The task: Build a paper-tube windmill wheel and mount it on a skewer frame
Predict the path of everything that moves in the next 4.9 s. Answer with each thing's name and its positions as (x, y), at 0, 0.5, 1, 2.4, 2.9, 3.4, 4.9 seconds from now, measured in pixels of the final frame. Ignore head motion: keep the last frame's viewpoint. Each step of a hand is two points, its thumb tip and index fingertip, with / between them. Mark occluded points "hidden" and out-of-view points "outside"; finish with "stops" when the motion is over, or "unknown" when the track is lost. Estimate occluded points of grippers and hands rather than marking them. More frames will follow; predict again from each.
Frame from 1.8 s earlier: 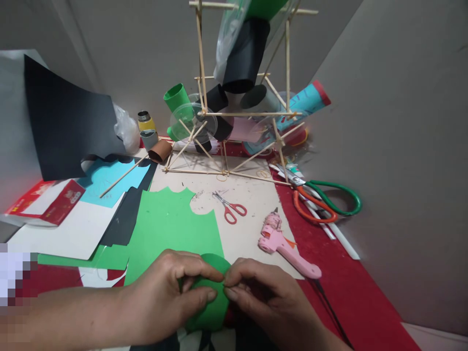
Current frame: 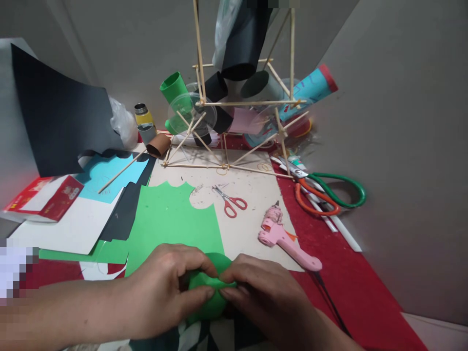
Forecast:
green paper tube: (209, 291) (210, 286) (212, 290) (203, 303) (208, 298) (205, 304) (206, 290)
left hand: (213, 291)/(218, 286) (215, 294)/(218, 299) (220, 303)/(220, 309) (217, 303)/(219, 295) (215, 294)/(224, 286) (217, 297)/(222, 299) (213, 289)/(216, 283)
right hand: (222, 286)/(222, 292) (223, 287)/(228, 304) (227, 293)/(230, 310) (222, 296)/(221, 306) (228, 289)/(226, 299) (225, 299)/(224, 308) (225, 288)/(225, 297)

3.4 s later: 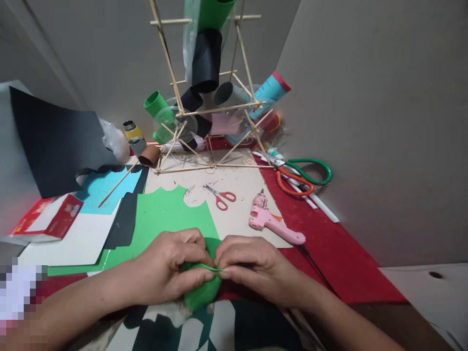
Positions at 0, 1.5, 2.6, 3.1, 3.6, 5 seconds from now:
green paper tube: (203, 281) (202, 269) (199, 273) (199, 275) (197, 278) (203, 284)
left hand: (211, 272)/(217, 275) (208, 267)/(210, 263) (210, 275)/(211, 271) (211, 277)/(208, 282) (205, 271)/(204, 275) (203, 272)/(205, 268)

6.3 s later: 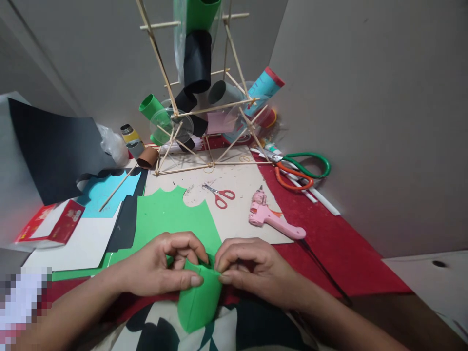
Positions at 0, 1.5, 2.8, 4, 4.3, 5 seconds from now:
green paper tube: (199, 292) (203, 290) (207, 308) (204, 310) (203, 308) (204, 301)
left hand: (202, 280)/(202, 267) (211, 275)/(205, 289) (207, 289)/(217, 279) (212, 292)/(209, 292) (211, 286)/(207, 292) (208, 282)/(202, 286)
right hand: (217, 280)/(220, 281) (215, 275)/(221, 290) (218, 288)/(217, 290) (213, 289)/(220, 300) (212, 290)/(211, 289) (220, 281)/(218, 275)

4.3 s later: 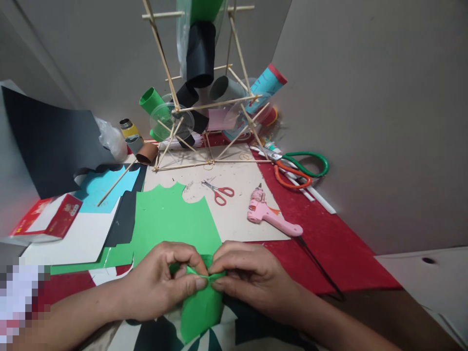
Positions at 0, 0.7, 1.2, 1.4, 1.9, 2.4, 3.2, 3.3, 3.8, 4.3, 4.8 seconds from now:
green paper tube: (203, 301) (203, 295) (203, 295) (203, 295) (207, 291) (207, 277) (206, 276) (206, 277) (202, 263) (197, 261) (198, 262)
left hand: (211, 280)/(206, 286) (208, 276)/(201, 281) (206, 273)/(202, 275) (207, 275)/(201, 277) (205, 277)/(192, 278) (197, 270)/(187, 271) (195, 266)/(188, 269) (195, 265)/(187, 268) (189, 257)/(203, 250) (189, 256)/(192, 261) (191, 263)/(188, 270)
right hand: (211, 283)/(210, 283) (219, 275)/(218, 270) (213, 277)/(218, 279) (211, 280)/(213, 277) (207, 293)/(207, 284) (207, 281)/(204, 270) (209, 281)/(211, 274) (208, 284)/(212, 279) (204, 264)/(208, 267) (203, 264)/(201, 261) (200, 268)/(199, 258)

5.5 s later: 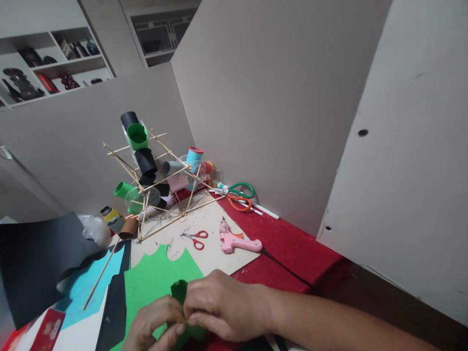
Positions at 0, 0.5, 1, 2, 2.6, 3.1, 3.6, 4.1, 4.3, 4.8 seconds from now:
green paper tube: (185, 314) (182, 315) (191, 325) (181, 342) outside (178, 343) outside outside outside outside
left hand: (184, 325)/(185, 335) (183, 327)/(182, 332) (175, 319)/(174, 331) (175, 329)/(181, 307) outside/(173, 350) (174, 350)/outside outside/(188, 348) (185, 345)/(189, 350) (184, 342)/outside (185, 336)/(188, 348)
right hand: (190, 324)/(190, 327) (185, 327)/(189, 326) (185, 317)/(190, 322) (185, 322)/(193, 329) (193, 336)/(187, 335) (189, 332)/(176, 319) (191, 343)/(192, 341) (189, 340)/(195, 339) (189, 337)/(195, 341) (188, 334)/(194, 338)

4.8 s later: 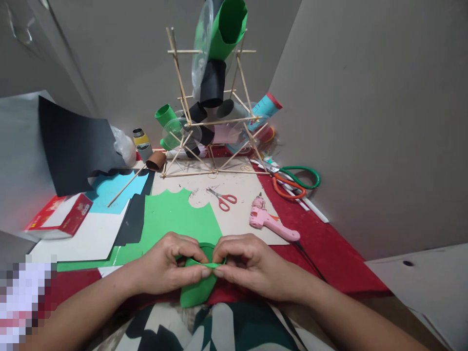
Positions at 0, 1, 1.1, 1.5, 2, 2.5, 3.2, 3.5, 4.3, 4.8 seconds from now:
green paper tube: (199, 278) (210, 289) (213, 286) (207, 276) (210, 288) (209, 283) (204, 269) (196, 290) (232, 255) (223, 242)
left hand: (211, 272)/(208, 280) (209, 274)/(207, 284) (205, 270)/(205, 279) (206, 272)/(210, 261) (208, 277)/(206, 284) (206, 270)/(206, 270) (205, 264)/(206, 268) (194, 264)/(195, 266) (191, 231)/(199, 233) (193, 229)/(193, 230)
right hand: (213, 271)/(215, 275) (224, 281)/(214, 264) (230, 278)/(216, 259) (219, 270)/(221, 277) (218, 275)/(212, 274) (219, 268)/(220, 274) (214, 268)/(209, 267) (218, 269)/(213, 267) (220, 223)/(203, 234) (217, 225)/(212, 233)

